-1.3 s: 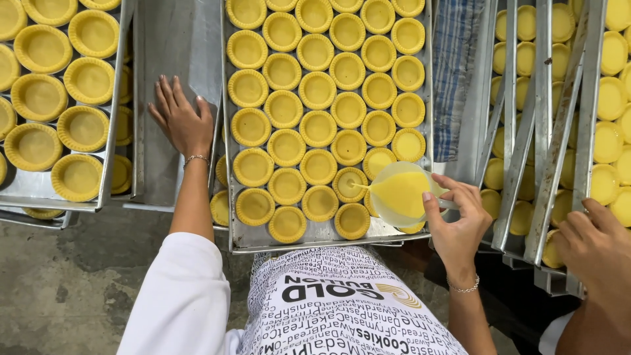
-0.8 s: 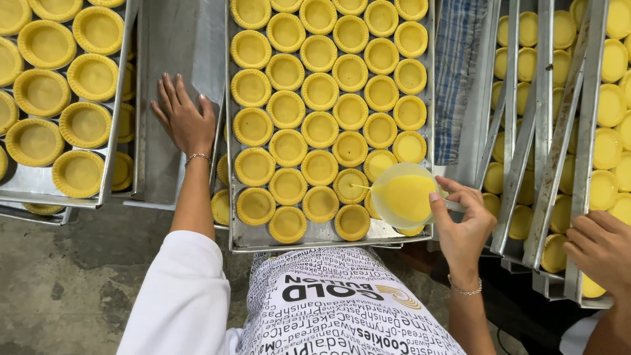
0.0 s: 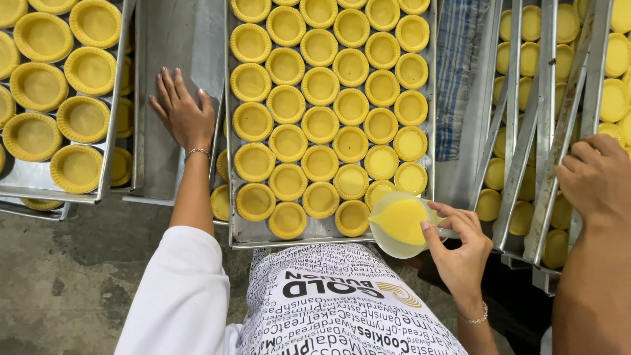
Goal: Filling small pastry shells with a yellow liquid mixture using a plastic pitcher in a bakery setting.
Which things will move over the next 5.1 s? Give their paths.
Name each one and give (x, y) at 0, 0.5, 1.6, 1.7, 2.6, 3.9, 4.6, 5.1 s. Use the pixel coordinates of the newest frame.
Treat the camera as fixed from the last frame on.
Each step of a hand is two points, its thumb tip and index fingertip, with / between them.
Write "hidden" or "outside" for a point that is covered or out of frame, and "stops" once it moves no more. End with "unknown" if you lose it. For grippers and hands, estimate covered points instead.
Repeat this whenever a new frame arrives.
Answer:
translucent plastic pitcher: (403, 224) (407, 230) (407, 225) (411, 219) (425, 143) (460, 122) (461, 121) (448, 120)
right hand: (426, 223)/(435, 238) (429, 229)/(441, 246) (436, 225)/(442, 241) (442, 219)/(445, 234) (445, 136)/(454, 145) (483, 111)/(486, 122) (483, 108)/(487, 119) (477, 113)/(481, 125)

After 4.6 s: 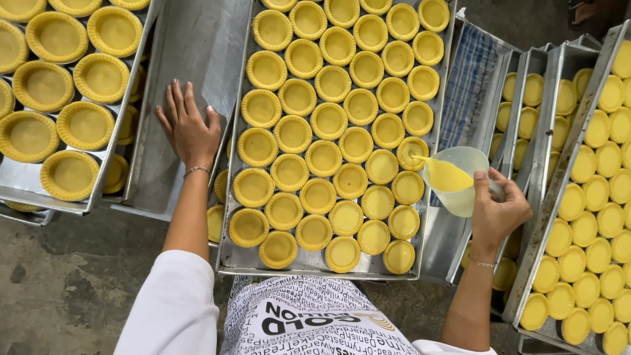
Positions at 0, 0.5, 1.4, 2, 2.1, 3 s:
translucent plastic pitcher: (459, 180) (448, 181) (403, 196) (401, 198) (396, 199) (361, 209)
right hand: (481, 172)/(484, 182) (476, 180)/(479, 191) (421, 194)/(432, 206) (427, 198)/(433, 211) (425, 201)/(430, 210) (376, 212)/(390, 201)

